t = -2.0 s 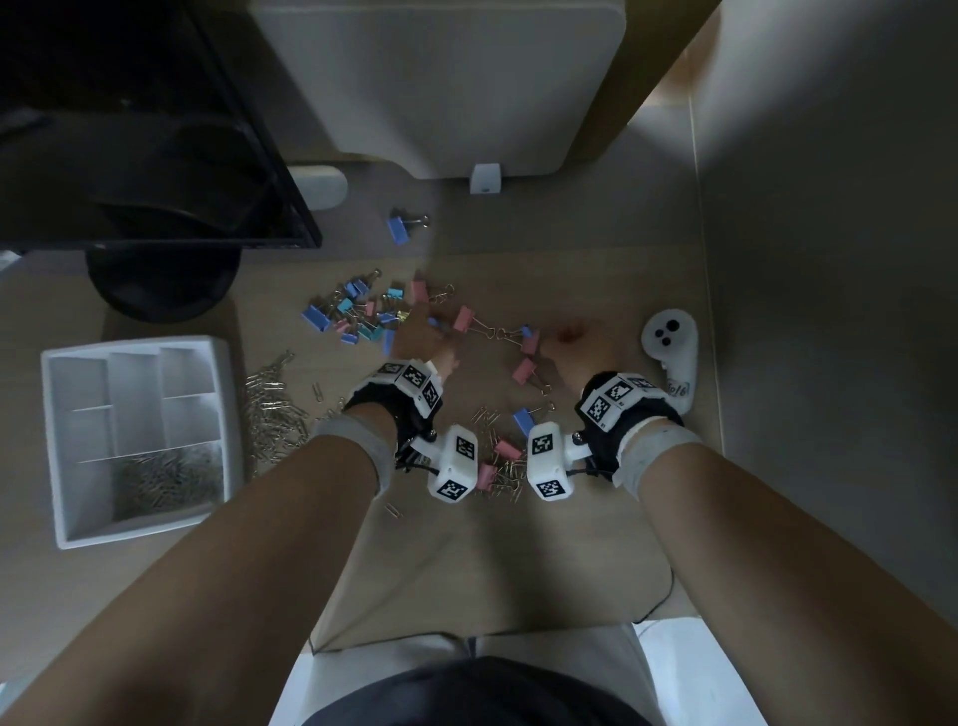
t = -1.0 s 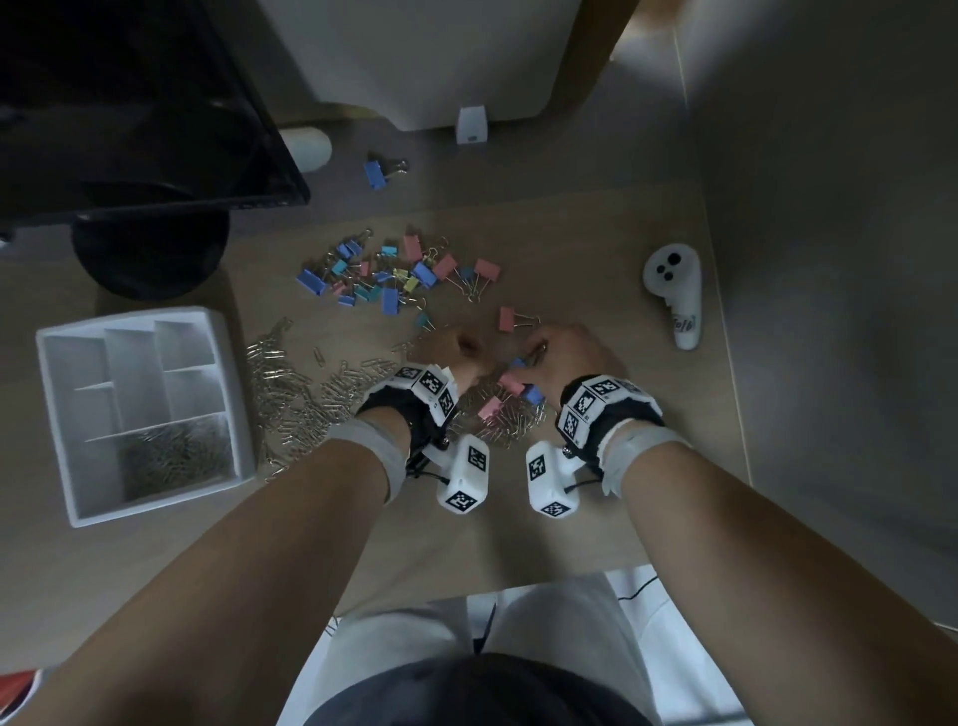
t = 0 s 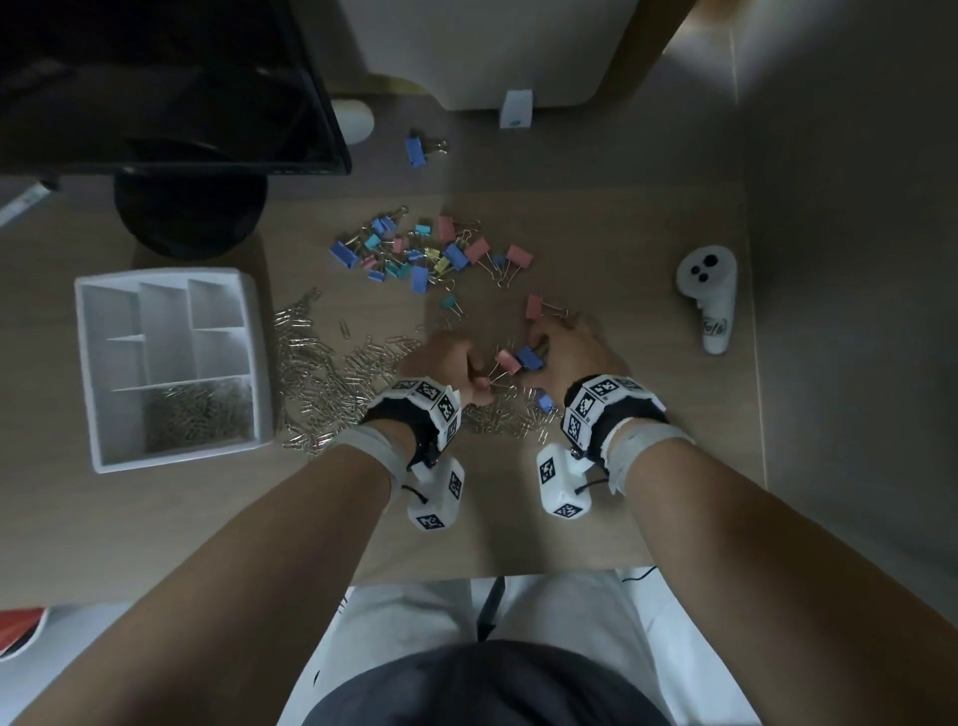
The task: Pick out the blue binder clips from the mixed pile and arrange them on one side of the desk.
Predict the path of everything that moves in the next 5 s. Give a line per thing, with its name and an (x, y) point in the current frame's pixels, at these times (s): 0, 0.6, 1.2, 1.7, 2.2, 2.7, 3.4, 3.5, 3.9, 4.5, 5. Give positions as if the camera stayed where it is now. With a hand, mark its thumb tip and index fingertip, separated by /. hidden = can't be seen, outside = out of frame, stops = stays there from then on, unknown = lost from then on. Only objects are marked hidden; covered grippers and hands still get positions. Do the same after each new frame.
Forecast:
blue binder clip: (530, 359) (529, 320) (527, 278) stops
blue binder clip: (545, 403) (545, 403) (545, 403) (553, 392) (559, 361) (560, 335) (570, 326) (566, 324) (571, 315) (569, 287) (575, 284)
pink binder clip: (507, 362) (507, 357) (507, 357) (510, 361) (508, 367) hidden hidden hidden hidden hidden (547, 295)
pink binder clip: (482, 353) (468, 334) (473, 308) (477, 290) stops
left hand: (487, 395)/(479, 375) (469, 348)/(470, 329) (505, 332)/(490, 301) (518, 368)/(503, 370) (507, 374)/(517, 370) (520, 373)/(507, 372) (520, 319)/(510, 334) (510, 312)/(503, 323) (507, 329)/(513, 333) (505, 279)/(509, 285) (443, 273)/(456, 290)
right hand: (522, 378)/(534, 343) (515, 306)/(537, 336) (537, 343)/(553, 347) (539, 396)/(563, 387) (576, 353)/(565, 360) (565, 340)/(566, 337) (571, 325)/(566, 336) (569, 318)/(561, 332) (572, 308)/(572, 325) (572, 280)/(562, 291) (572, 320)/(569, 339)

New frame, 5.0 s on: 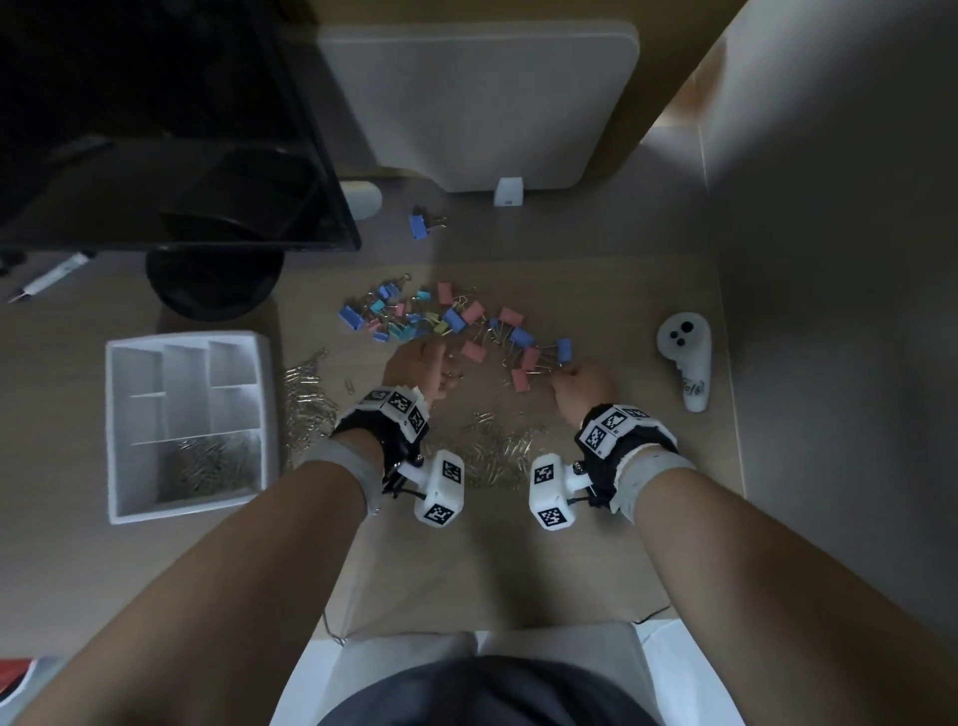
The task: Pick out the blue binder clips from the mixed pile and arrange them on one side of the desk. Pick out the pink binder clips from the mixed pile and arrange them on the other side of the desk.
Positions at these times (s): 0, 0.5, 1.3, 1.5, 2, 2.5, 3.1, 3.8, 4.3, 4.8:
pile of silver paper clips: (314, 416) (314, 416) (392, 430) (387, 435) (398, 432) (341, 438) (362, 444) (402, 445) (401, 442) (389, 437)
left hand: (441, 339)/(453, 353) (393, 394)/(409, 379) (367, 408)/(341, 365) (366, 422)/(349, 373) (397, 424)/(392, 380) (434, 429)/(419, 385) (438, 426)/(433, 395) (390, 455)/(379, 408) (381, 445)/(372, 395) (377, 458)/(364, 396)
right hand: (560, 380)/(557, 398) (457, 388)/(448, 376) (432, 391)/(428, 382) (424, 408)/(415, 398) (437, 421)/(430, 408) (498, 424)/(506, 383) (569, 455)/(606, 434) (513, 441)/(533, 409) (509, 449)/(560, 421) (413, 443)/(479, 409)

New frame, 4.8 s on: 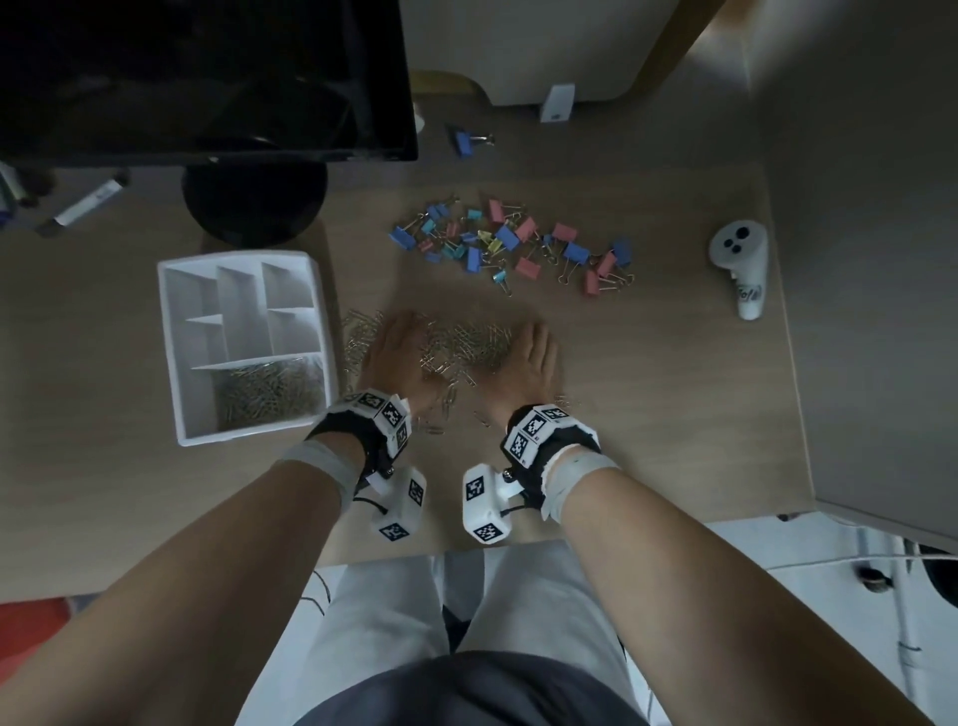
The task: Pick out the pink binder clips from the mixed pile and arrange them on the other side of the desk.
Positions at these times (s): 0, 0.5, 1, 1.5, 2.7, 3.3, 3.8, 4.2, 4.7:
pile of silver paper clips: (454, 353) (407, 370) (402, 374) (384, 375) (391, 380) (425, 375) (401, 368) (409, 368) (409, 372)
left hand: (440, 377)/(422, 317) (382, 379)/(366, 319) (316, 367)/(308, 296) (292, 362)/(287, 302) (329, 386)/(301, 312) (373, 375)/(312, 325) (326, 346)/(313, 318) (276, 353)/(264, 312) (288, 357)/(268, 316)
right hand: (477, 359)/(539, 325) (428, 341)/(488, 292) (450, 337)/(515, 302) (394, 355)/(442, 309) (404, 363)/(427, 314) (538, 379)/(599, 373) (413, 354)/(482, 346) (438, 358)/(507, 358) (459, 378)/(507, 374)

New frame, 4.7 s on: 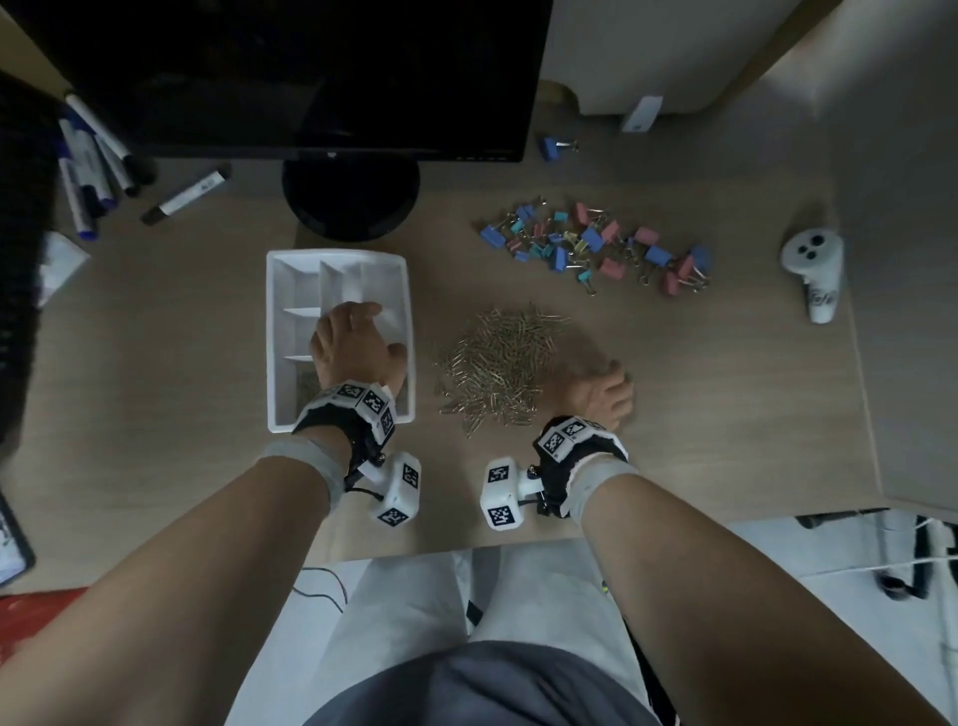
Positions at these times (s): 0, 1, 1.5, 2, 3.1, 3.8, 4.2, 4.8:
white compartment tray: (340, 340) (342, 336) (354, 333) (363, 332) stops
pile of silver paper clips: (498, 365) (492, 362) (476, 346) (480, 345) (490, 337) (477, 361) (466, 355) (466, 356)
left hand: (394, 346)/(375, 305) (363, 350)/(336, 299) (315, 361)/(259, 316) (344, 363)/(272, 317) (299, 373)/(284, 338) (324, 363)/(282, 345) (315, 351)/(284, 345) (310, 344)/(287, 344)
right hand: (550, 371)/(595, 369) (519, 357)/(570, 334) (432, 389)/(500, 327) (487, 371)/(489, 339) (359, 374)/(358, 364) (499, 321)/(546, 284) (462, 331)/(500, 288) (436, 364)/(447, 322)

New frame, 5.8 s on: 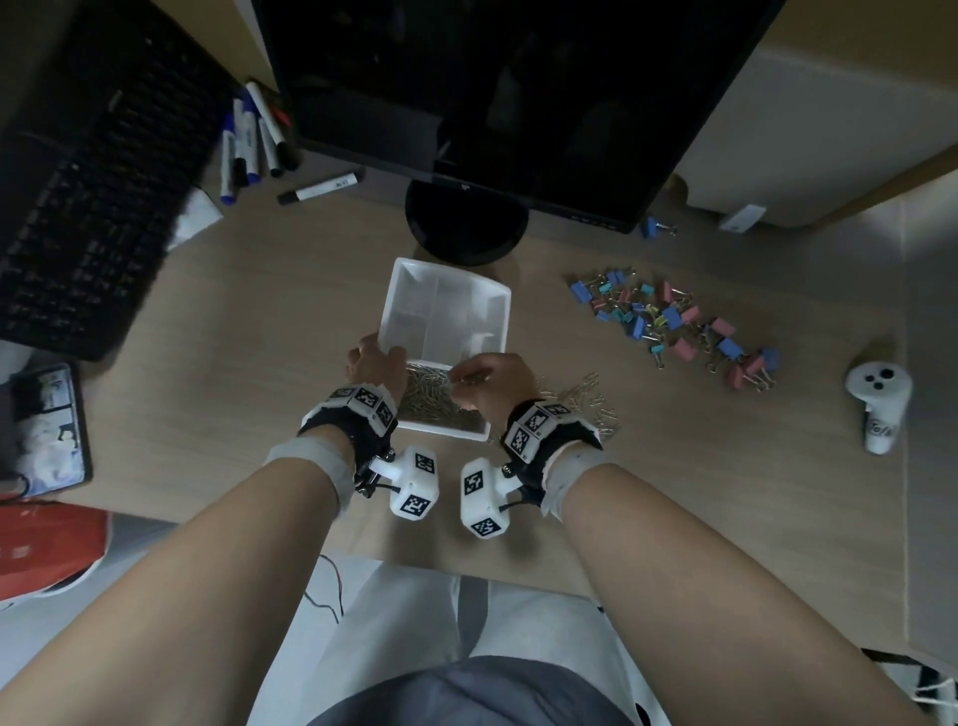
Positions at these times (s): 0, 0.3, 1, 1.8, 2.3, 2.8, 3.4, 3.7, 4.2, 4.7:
pile of silver paper clips: (576, 404) (576, 404) (576, 404) (576, 404) (576, 404) (518, 420) (525, 423) (537, 431) (530, 418) (513, 395)
left hand: (394, 354)/(378, 343) (381, 359)/(374, 346) (385, 356)/(372, 338) (387, 359)/(373, 347) (386, 359)/(371, 341) (382, 360)/(372, 345) (381, 375)/(378, 367) (397, 379)/(376, 366) (379, 386)/(372, 379) (367, 359)/(354, 360)
right hand: (450, 397)/(449, 379) (478, 356)/(470, 350) (479, 376)/(477, 364) (477, 378)/(467, 346) (462, 375)/(469, 367) (505, 368)/(511, 366) (535, 408)/(560, 388) (570, 445)/(638, 443) (494, 445)/(564, 414) (521, 422)/(521, 404)

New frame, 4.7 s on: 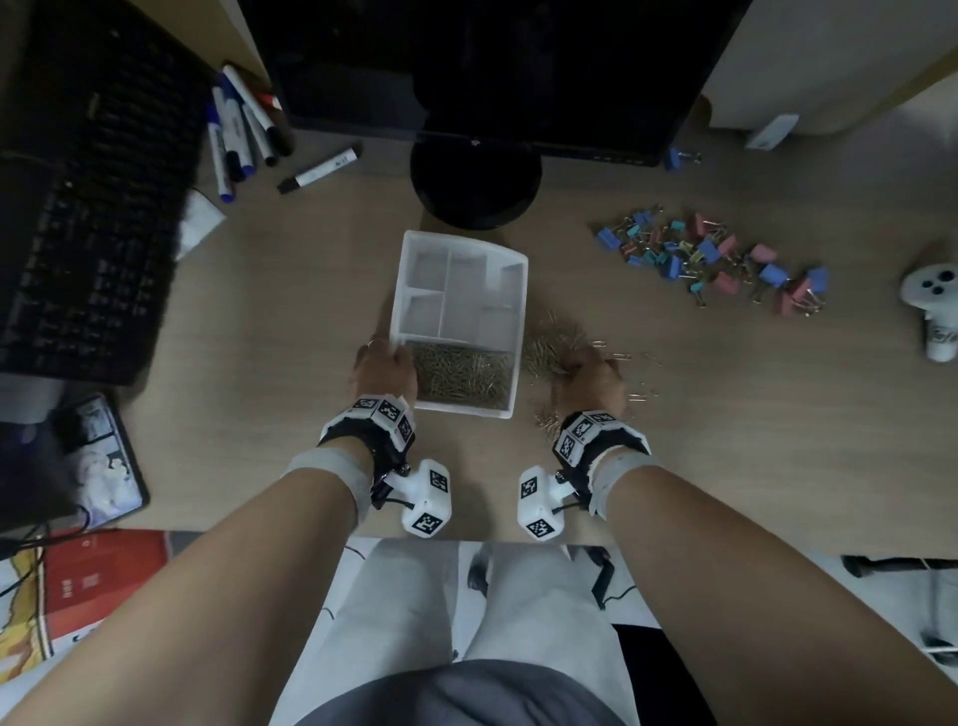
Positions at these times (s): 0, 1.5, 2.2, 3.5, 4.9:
left hand: (401, 341)/(387, 344) (408, 400)/(387, 361) (405, 394)/(381, 354) (417, 374)/(389, 344) (419, 354)/(392, 328)
right hand: (567, 383)/(564, 364) (552, 423)/(556, 430) (591, 366)/(602, 377) (610, 406)/(628, 406) (544, 357)/(546, 334)

